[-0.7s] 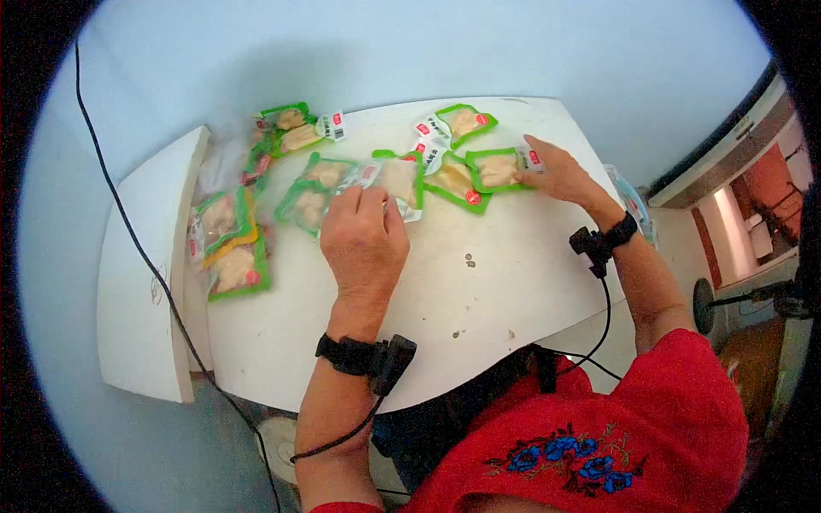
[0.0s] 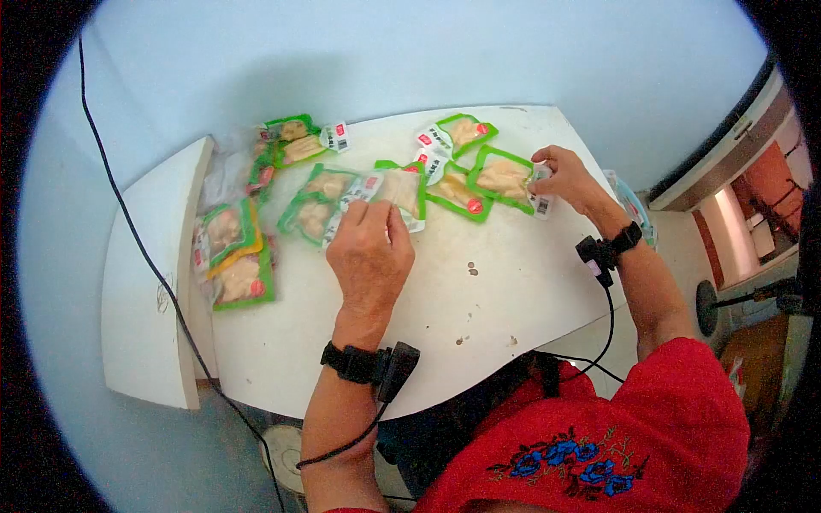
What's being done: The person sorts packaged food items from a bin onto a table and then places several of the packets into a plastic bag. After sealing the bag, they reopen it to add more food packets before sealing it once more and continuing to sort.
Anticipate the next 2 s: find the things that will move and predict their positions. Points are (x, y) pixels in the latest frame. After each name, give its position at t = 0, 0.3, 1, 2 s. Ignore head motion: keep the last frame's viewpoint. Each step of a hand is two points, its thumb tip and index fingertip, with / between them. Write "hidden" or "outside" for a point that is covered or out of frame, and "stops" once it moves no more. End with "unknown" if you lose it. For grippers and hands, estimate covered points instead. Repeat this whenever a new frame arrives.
green-edged food packet: (511, 180) (508, 187) (431, 215) (324, 216)
clear plastic bag with food packets: (333, 205) (326, 209) (312, 212) (323, 206)
right hand: (528, 185)/(531, 166) (536, 177)/(527, 171) (454, 197)/(439, 189) (387, 216)/(387, 218)

